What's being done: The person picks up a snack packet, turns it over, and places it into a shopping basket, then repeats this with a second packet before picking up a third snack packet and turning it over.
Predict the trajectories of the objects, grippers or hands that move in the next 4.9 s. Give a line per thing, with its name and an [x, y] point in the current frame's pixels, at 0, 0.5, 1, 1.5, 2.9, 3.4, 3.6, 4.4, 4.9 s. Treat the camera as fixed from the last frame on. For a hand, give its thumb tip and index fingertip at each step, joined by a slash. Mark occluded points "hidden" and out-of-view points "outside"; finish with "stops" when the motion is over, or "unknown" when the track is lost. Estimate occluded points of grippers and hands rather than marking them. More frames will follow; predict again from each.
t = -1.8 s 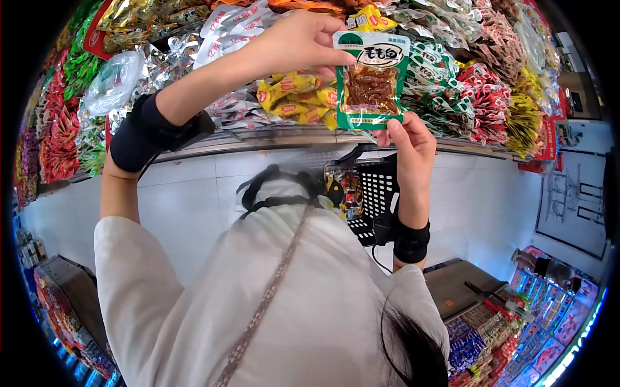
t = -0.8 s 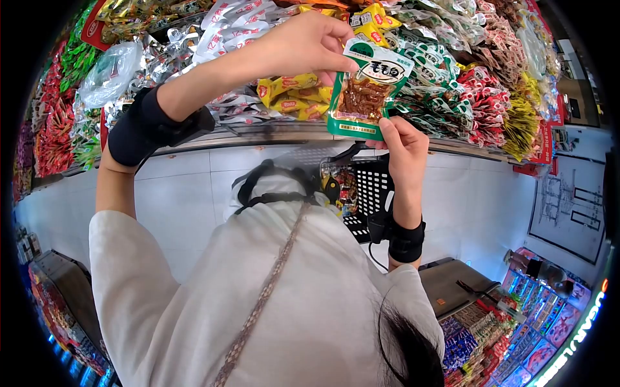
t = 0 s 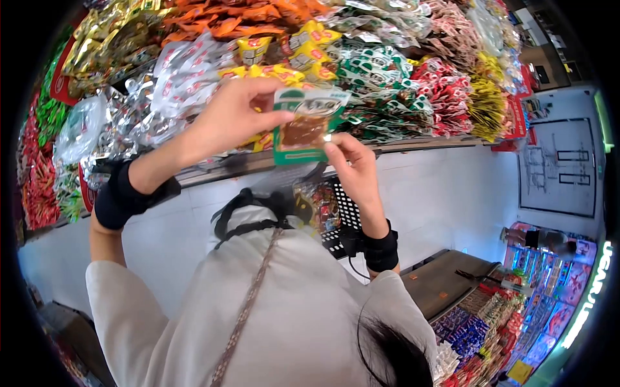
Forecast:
green and white snack packet: [306, 127] [350, 157] [421, 99] [381, 102] [371, 97] hidden hidden hidden hidden
left hand: [286, 117]/[285, 104] [331, 160]/[336, 152] [366, 95]/[368, 93] [354, 115]/[356, 114] [346, 104]/[347, 104] [351, 107]/[350, 98] [354, 112]/[354, 75] [246, 137]/[209, 98] [185, 234]/[148, 207]
right hand: [325, 148]/[324, 147] [362, 164]/[364, 155] [436, 112]/[439, 111] [393, 104]/[395, 100] [387, 97]/[383, 96] [406, 95]/[411, 86] [415, 120]/[418, 107] [416, 142]/[393, 118] [349, 172]/[320, 143]

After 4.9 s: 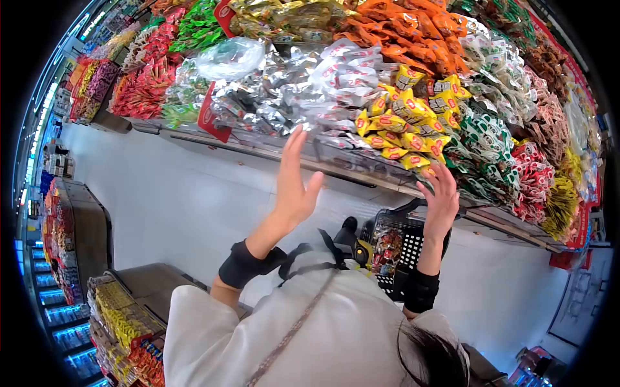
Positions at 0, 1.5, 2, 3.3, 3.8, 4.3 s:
left hand: [321, 172]/[304, 133] [221, 290]/[220, 272] [274, 352]/[272, 332] [338, 379]/[335, 369] [341, 373]/[340, 365] [377, 364]/[376, 355]
right hand: [460, 191]/[443, 165] [318, 303]/[307, 280] [384, 340]/[370, 322] [403, 375]/[394, 362] [402, 374]/[392, 360] [448, 358]/[439, 344]

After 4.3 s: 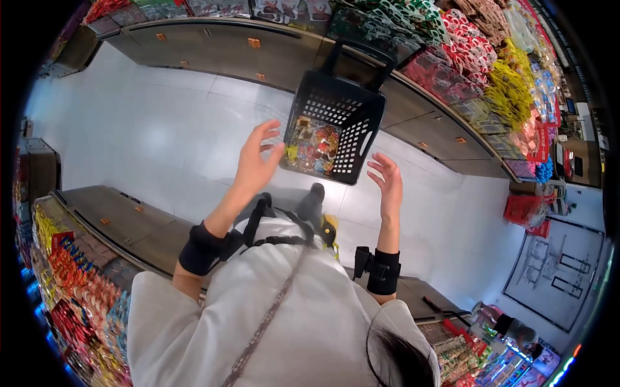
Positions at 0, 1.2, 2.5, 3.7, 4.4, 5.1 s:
left hand: [281, 146]/[277, 122] [335, 147]/[328, 135] [313, 139]/[311, 130] [317, 142]/[315, 135] [314, 141]/[311, 134] [304, 144]/[302, 139]
right hand: [398, 167]/[379, 156] [415, 150]/[401, 150] [373, 149]/[362, 153] [341, 157]/[340, 157] [338, 156]/[336, 155] [324, 139]/[324, 139]

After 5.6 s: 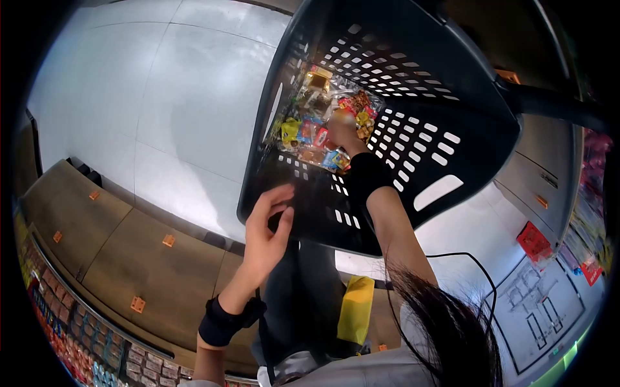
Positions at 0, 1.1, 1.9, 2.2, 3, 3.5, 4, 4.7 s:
left hand: [288, 209]/[289, 188] [313, 265]/[318, 236] unknown

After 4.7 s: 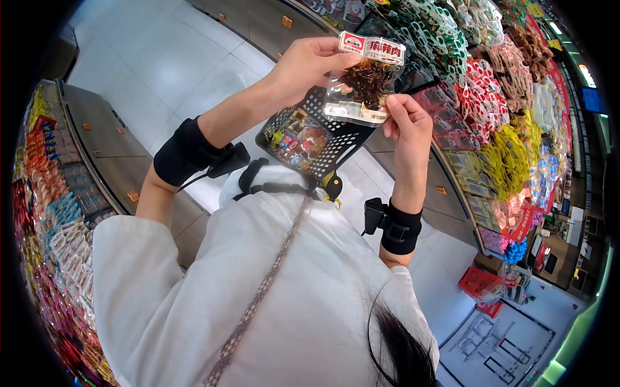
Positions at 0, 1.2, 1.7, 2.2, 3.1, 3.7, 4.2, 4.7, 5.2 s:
clear spicy meat packet with red and white label: [365, 80] [367, 82] [363, 98] [361, 99] [353, 108] stops
left hand: [356, 57]/[363, 56] [344, 81]/[351, 64] [339, 97]/[350, 80] [342, 99]/[352, 83] [346, 87]/[351, 79] [345, 82]/[349, 78] [343, 87]/[347, 78] stops
right hand: [392, 98]/[383, 100] [383, 104]/[383, 97] [397, 91]/[394, 88] [394, 94]/[394, 90] [381, 93]/[378, 95] [381, 92]/[379, 92] [380, 89]/[377, 90] stops

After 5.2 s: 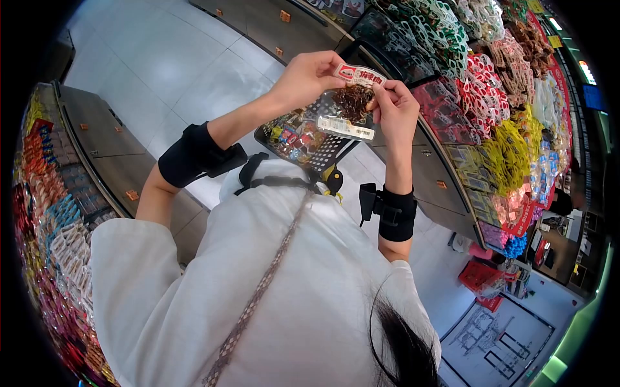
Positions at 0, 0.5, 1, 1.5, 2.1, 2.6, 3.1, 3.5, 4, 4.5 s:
clear spicy meat packet with red and white label: [353, 103] [351, 103] [360, 104] [353, 120] [414, 187] [460, 216] [487, 175] [521, 136] [558, 119] [544, 85]
left hand: [341, 81]/[345, 75] [341, 89]/[342, 79] [336, 99]/[337, 92] [331, 115]/[333, 112] [404, 179]/[404, 175] [454, 208]/[453, 205] [479, 167]/[478, 164] [517, 125]/[516, 125] [536, 83]/[537, 80] [523, 70]/[523, 68]
right hand: [377, 85]/[375, 87] [378, 93]/[375, 95] [389, 101]/[385, 103] [376, 125]/[375, 127] [424, 197]/[423, 192] [465, 224]/[464, 220] [493, 184]/[491, 182] [523, 145]/[524, 147] [560, 127]/[561, 132] [548, 90]/[550, 91]

